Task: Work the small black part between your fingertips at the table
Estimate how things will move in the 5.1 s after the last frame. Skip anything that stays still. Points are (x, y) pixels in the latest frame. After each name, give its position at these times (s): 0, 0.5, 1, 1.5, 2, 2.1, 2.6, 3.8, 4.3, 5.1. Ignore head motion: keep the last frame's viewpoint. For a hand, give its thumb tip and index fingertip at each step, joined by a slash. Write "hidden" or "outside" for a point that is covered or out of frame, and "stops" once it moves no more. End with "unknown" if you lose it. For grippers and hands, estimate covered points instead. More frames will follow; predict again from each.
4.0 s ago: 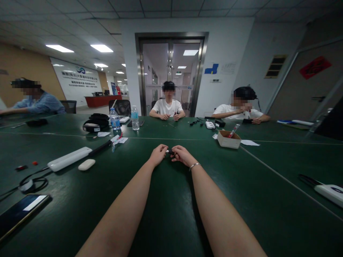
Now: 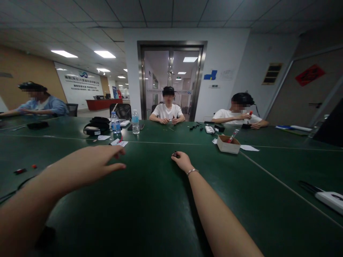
left hand: (149, 166)/(145, 157) (190, 157)/(192, 156) (186, 157)/(188, 157) (185, 157)/(186, 156) (185, 153)/(185, 158) (185, 153)/(185, 160) (185, 153)/(183, 163) (184, 152)/(183, 162) (185, 152)/(183, 161) (185, 155)/(185, 156)

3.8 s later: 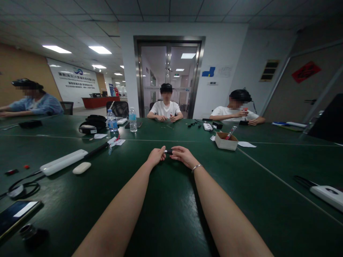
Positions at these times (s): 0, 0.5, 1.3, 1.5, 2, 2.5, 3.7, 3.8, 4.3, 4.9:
left hand: (182, 149)/(181, 160) (183, 150)/(181, 159) (183, 153)/(183, 154) (182, 153)/(183, 152) (182, 153)/(183, 153) (183, 153)/(184, 153) stops

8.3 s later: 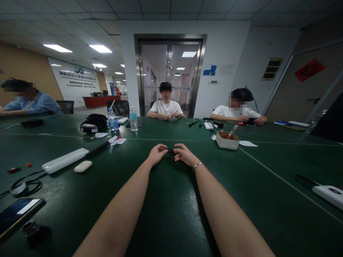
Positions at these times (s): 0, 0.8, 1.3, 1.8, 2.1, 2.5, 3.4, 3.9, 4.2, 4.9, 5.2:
left hand: (183, 154)/(183, 151) (183, 153)/(183, 150) (182, 153)/(183, 151) (182, 152)/(183, 152) (182, 151)/(184, 153) (181, 153)/(184, 153) (183, 150)/(181, 158) (182, 149)/(180, 160) (182, 151)/(183, 152) (183, 152)/(181, 154) (183, 151)/(181, 155)
right hand: (190, 152)/(191, 149) (189, 151)/(190, 149) (189, 151)/(189, 150) (189, 157)/(188, 152) stops

